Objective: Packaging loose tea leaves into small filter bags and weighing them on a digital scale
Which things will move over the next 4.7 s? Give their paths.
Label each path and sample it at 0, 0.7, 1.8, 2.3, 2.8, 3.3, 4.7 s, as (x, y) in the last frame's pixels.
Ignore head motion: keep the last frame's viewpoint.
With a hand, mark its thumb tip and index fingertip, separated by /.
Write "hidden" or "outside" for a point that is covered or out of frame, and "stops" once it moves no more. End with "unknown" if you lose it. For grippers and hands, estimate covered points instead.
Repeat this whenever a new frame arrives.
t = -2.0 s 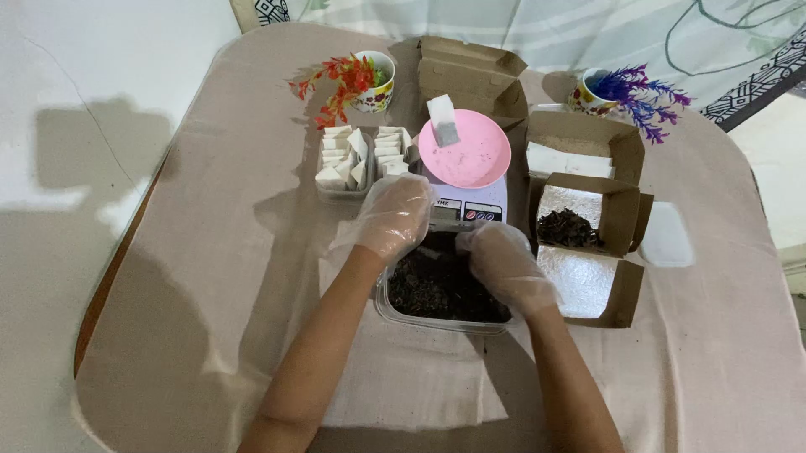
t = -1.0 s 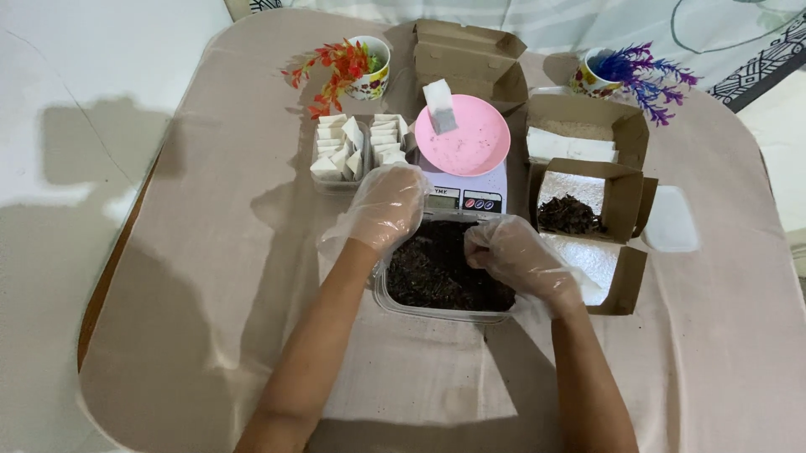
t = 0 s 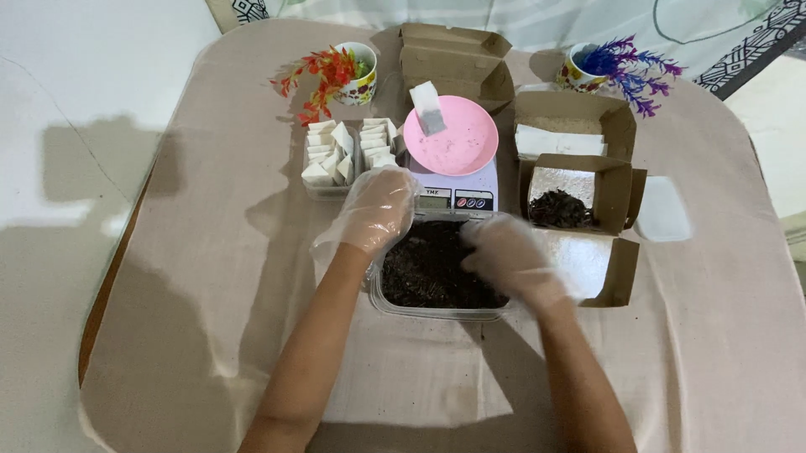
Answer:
right hand: (468, 258)/(479, 250) (464, 247)/(454, 240) (486, 224)/(479, 223) (465, 242)/(460, 242) (464, 254)/(474, 243) (463, 249)/(463, 235) (498, 212)/(496, 208)

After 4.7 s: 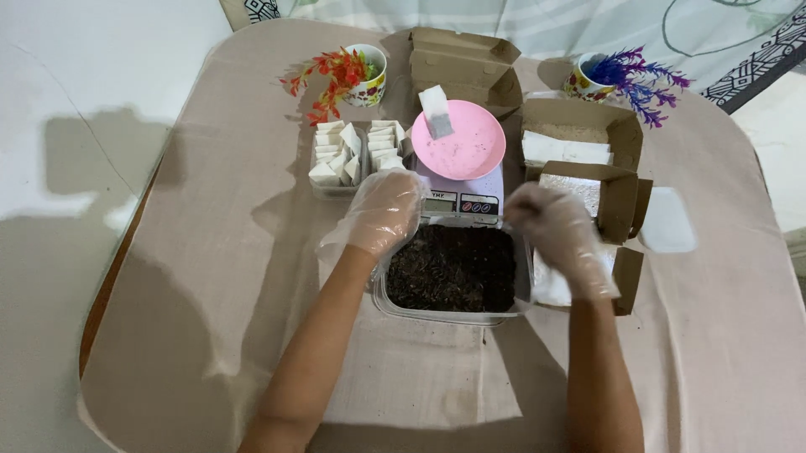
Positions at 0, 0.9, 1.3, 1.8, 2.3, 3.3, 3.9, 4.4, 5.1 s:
right hand: (504, 217)/(502, 212) (463, 263)/(452, 258) (479, 254)/(478, 252) (577, 194)/(568, 194) (450, 235)/(451, 240) (571, 204)/(573, 201) (478, 266)/(474, 253) (491, 250)/(490, 255) (451, 262)/(442, 267)

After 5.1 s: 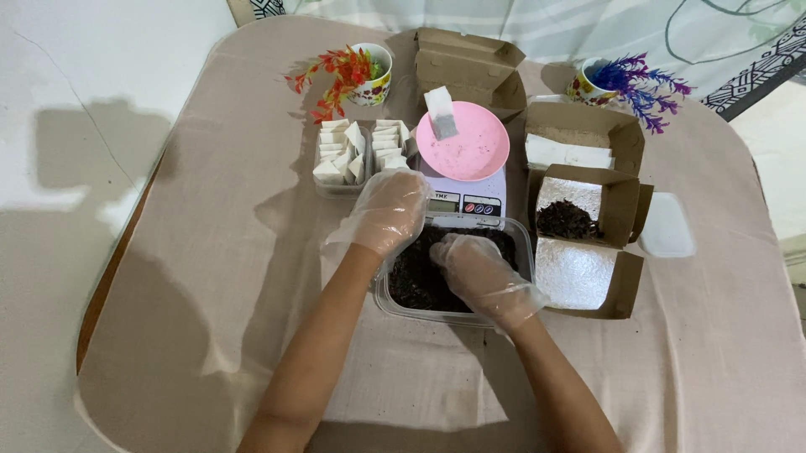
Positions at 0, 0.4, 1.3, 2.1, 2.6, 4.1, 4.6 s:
right hand: (454, 263)/(445, 267) (492, 242)/(487, 236) (488, 255)/(497, 253) (454, 254)/(450, 240) (498, 257)/(496, 255) (488, 281)/(493, 255) (424, 257)/(424, 251)

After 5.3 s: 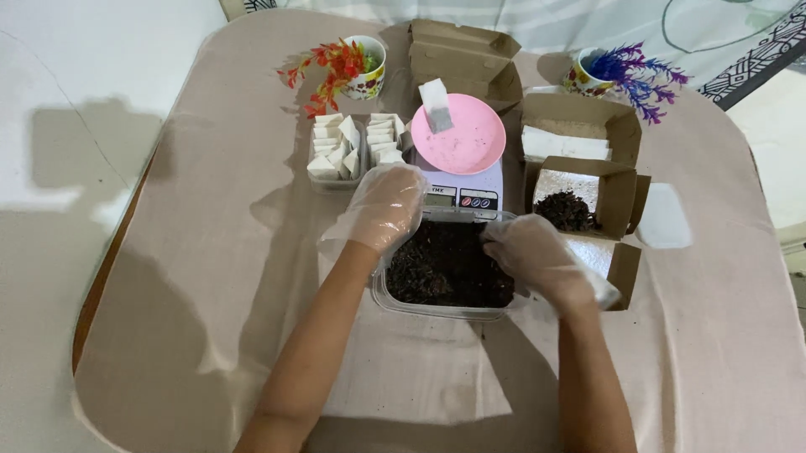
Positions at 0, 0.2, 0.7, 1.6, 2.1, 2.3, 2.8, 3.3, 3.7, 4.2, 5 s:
right hand: (489, 252)/(490, 244) (501, 258)/(499, 254) (470, 247)/(460, 250) (452, 268)/(454, 258) (474, 256)/(462, 251) (459, 262)/(463, 251) (479, 240)/(473, 238) (552, 217)/(542, 211) (460, 264)/(456, 256) (460, 248)/(458, 237) (497, 261)/(487, 242)

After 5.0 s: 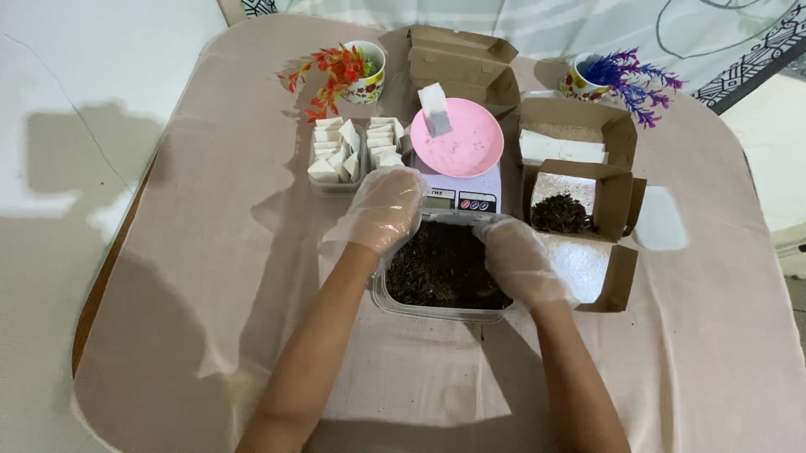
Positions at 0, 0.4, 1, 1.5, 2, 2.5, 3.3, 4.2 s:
right hand: (496, 262)/(486, 243) (463, 250)/(440, 256) (494, 255)/(480, 246) (502, 264)/(507, 260) (492, 251)/(489, 250) (488, 256)/(483, 252) (492, 252)/(485, 253) (443, 256)/(438, 251)

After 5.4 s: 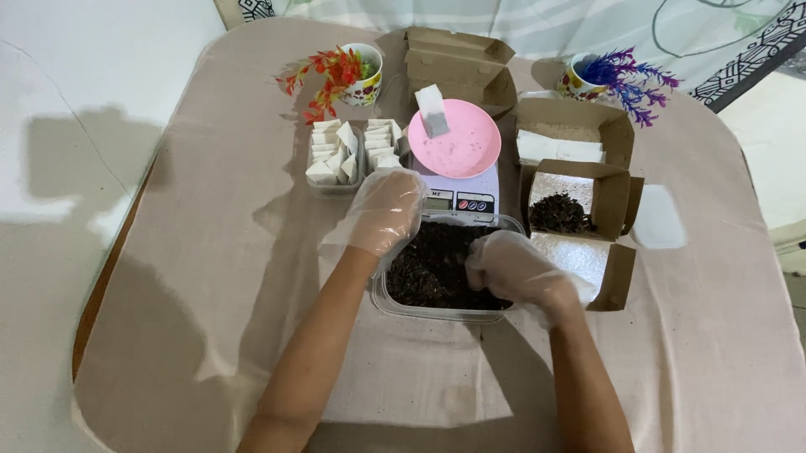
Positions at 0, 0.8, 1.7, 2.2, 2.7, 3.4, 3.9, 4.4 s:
empty white filter bag: hidden hidden hidden hidden hidden hidden (551, 132) (561, 118)
left hand: (408, 200)/(409, 202) (409, 197)/(409, 196) (497, 235)/(485, 230) (535, 291)/(518, 289) (459, 199)/(465, 201) (475, 212)/(480, 202) (479, 206)/(486, 197) (469, 204)/(479, 195)
right hand: (475, 278)/(474, 276) (491, 263)/(477, 255) (591, 166)/(545, 152) (549, 167)/(530, 140) (484, 264)/(470, 241) (546, 161)/(548, 148) (562, 137)/(569, 135) (572, 134)/(575, 117)

